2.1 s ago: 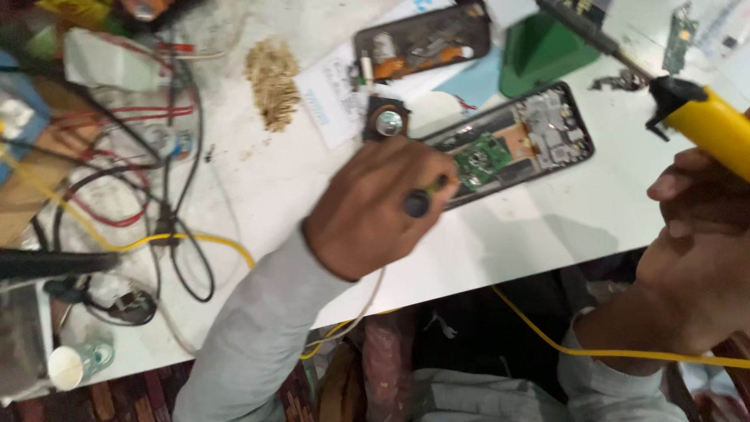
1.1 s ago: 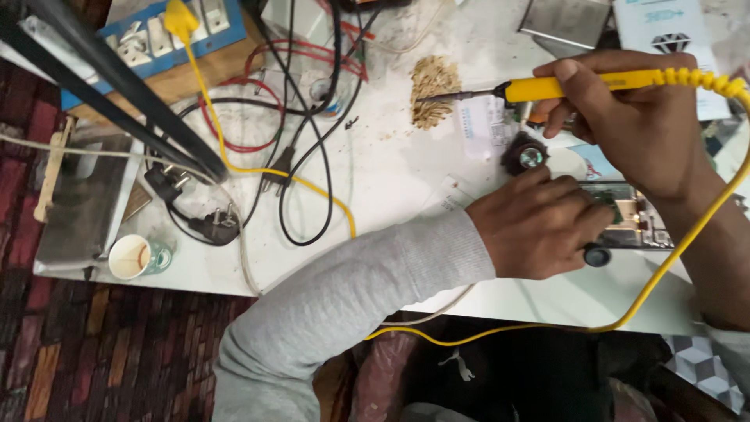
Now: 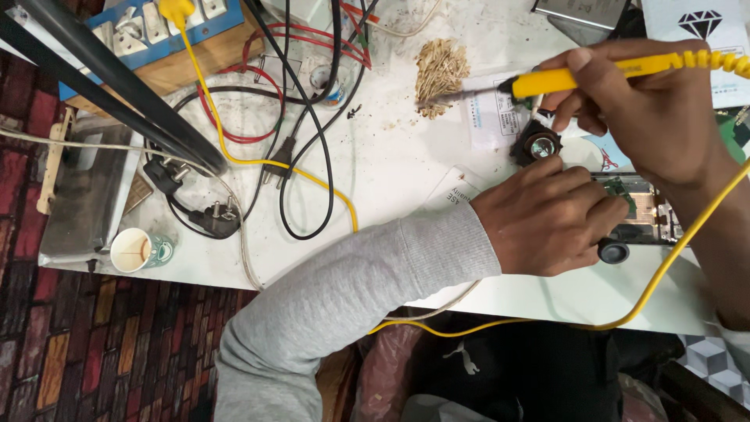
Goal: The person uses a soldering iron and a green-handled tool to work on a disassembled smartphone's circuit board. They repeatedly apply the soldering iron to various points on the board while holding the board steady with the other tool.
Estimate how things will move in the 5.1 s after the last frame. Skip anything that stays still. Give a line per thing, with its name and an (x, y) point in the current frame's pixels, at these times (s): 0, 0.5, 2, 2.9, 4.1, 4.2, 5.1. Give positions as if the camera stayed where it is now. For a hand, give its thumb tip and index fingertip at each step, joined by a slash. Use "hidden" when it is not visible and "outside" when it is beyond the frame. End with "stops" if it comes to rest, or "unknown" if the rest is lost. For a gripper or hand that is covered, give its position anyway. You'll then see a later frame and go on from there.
yellow soldering iron: (558, 80) (571, 68) (617, 38) outside outside outside outside
green-handled screwdriver with black cap: (613, 250) (616, 250) (605, 248) (585, 207) (584, 215) stops
small green circuit board: (620, 197) (618, 194) (616, 204) (659, 221) (649, 219) stops
left hand: (590, 247)/(606, 208) (591, 250)/(603, 209) (585, 248)/(598, 217) (606, 215)/(616, 209) (603, 218)/(606, 213) stops
right hand: (582, 53)/(557, 65) (602, 35)/(572, 51) (662, 5)/(626, 35) outside outside outside outside

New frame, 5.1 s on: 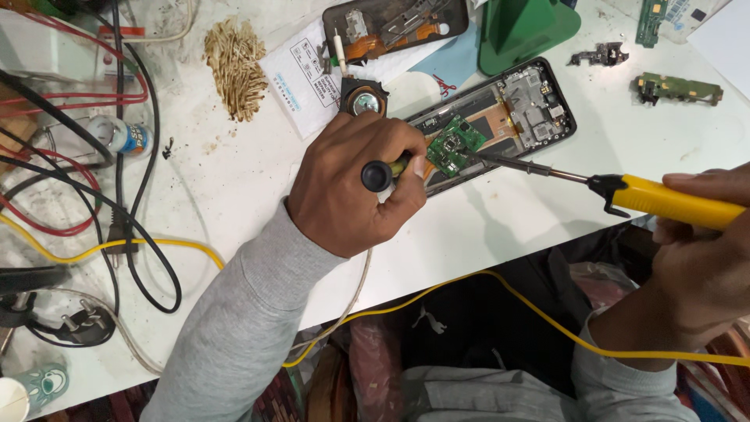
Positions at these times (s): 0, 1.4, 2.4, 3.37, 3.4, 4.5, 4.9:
yellow soldering iron: (663, 200) (662, 198) (656, 232) (636, 221) (636, 222) (624, 222) (624, 224)
right hand: (712, 188)/(688, 184) outside/(678, 193) (644, 211)/(647, 199) (647, 206)/(628, 184) (645, 205)/(627, 183) (635, 208)/(617, 188) (633, 213)/(614, 192)

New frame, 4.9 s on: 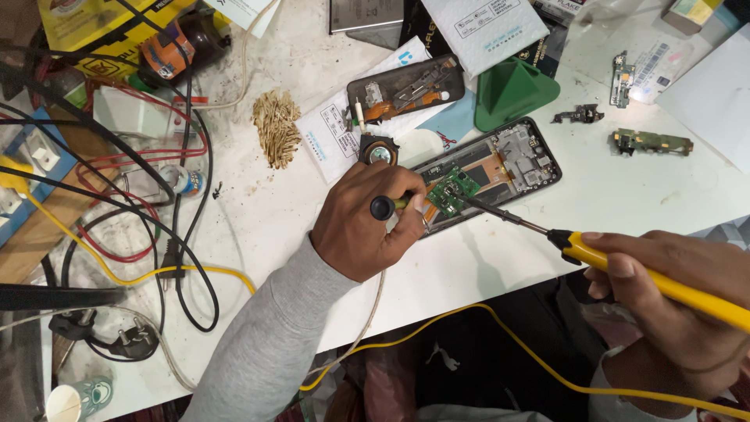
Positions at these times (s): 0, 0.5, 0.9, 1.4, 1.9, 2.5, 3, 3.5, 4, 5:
yellow soldering iron: (605, 260) (598, 288) (595, 295) (603, 299) (594, 291) (597, 290) (608, 282) (597, 278) (600, 278) (582, 301)
right hand: (610, 250)/(594, 233) (586, 301)/(573, 253) (585, 324)/(562, 262) (596, 335)/(572, 265) (589, 327)/(564, 258) (591, 321)/(571, 258) (599, 315)/(594, 271) (583, 313)/(571, 253) (591, 307)/(576, 246) (574, 322)/(558, 262)

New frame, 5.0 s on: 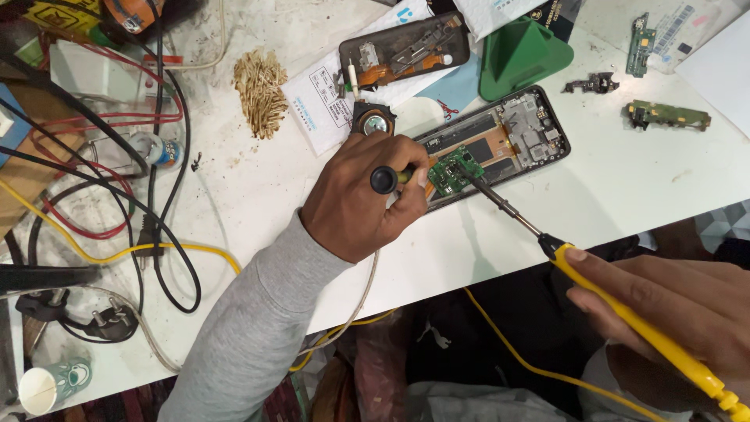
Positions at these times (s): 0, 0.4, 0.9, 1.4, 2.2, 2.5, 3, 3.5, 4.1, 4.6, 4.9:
yellow soldering iron: (591, 284) (594, 277) (618, 257) (615, 253) (610, 253) (615, 255) (622, 257) (628, 264) (633, 260) (634, 256) (639, 245)
right hand: (580, 306)/(567, 243) (589, 279)/(594, 248) (640, 250)/(626, 245) (630, 238)/(619, 234) (627, 244)/(616, 231) (625, 246)/(619, 229) (595, 299)/(623, 247) (601, 316)/(633, 256) (629, 285)/(645, 241) (660, 239)/(639, 234) (675, 229)/(641, 235)

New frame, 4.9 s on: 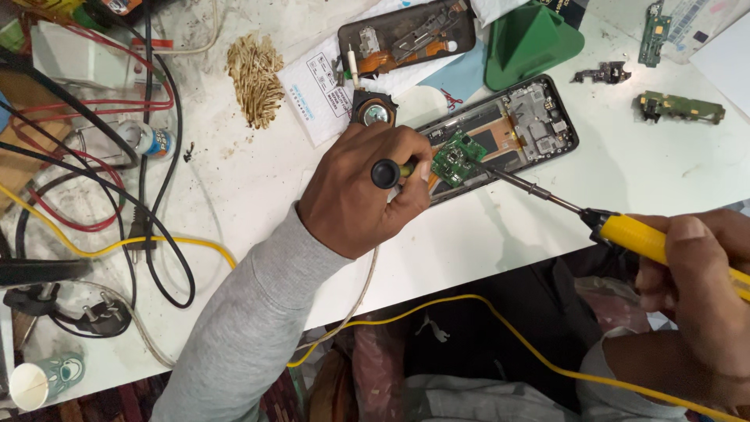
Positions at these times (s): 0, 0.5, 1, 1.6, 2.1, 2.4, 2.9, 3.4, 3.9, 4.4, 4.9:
yellow soldering iron: (642, 239) (626, 255) (678, 206) (437, 66) (336, 79) (332, 49) (333, 62) (355, 11) outside (726, 199) (671, 183)
green-handled screwdriver with black cap: (401, 171) (399, 171) (403, 173) (441, 183) (441, 179) (445, 179) (445, 180) (439, 182) (398, 172) stops
small green circuit board: (457, 158) (454, 160) (448, 163) (442, 162) (436, 150) (441, 151) (438, 152) (433, 149) (457, 156) (468, 151) (464, 149)
left hand: (420, 168)/(415, 161) (419, 170)/(414, 163) (423, 175)/(410, 171) (425, 189)/(421, 164) (422, 187)/(413, 165) (424, 185)/(417, 161) (422, 184)/(418, 155) (421, 187)/(418, 162) (421, 173)/(417, 163) (418, 166)/(419, 156) (420, 165)/(418, 160)
right hand: (681, 223)/(644, 228) (652, 239)/(630, 236) (725, 211)/(683, 194) (452, 54)/(434, 45) (324, 72)/(310, 64) (312, 37)/(306, 34) (313, 52)/(305, 48) outside outside outside/(707, 197) outside/(671, 185)

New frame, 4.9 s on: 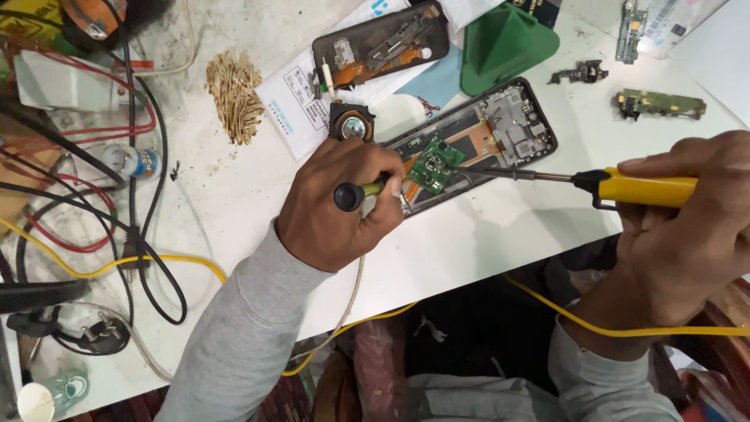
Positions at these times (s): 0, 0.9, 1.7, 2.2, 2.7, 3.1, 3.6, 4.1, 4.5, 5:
yellow soldering iron: (647, 190) (631, 172) (633, 177) (644, 181) (640, 181) (638, 182) (639, 182) (650, 178) (654, 177) (645, 179)
right hand: (730, 150)/(648, 191) (701, 136)/(639, 166) (697, 139)/(644, 164) (663, 152)/(671, 148) (634, 162)/(655, 143) (629, 154)/(659, 143) (646, 153)/(672, 146) (663, 154)/(674, 151) (672, 150)/(668, 152) (685, 147)/(664, 152)

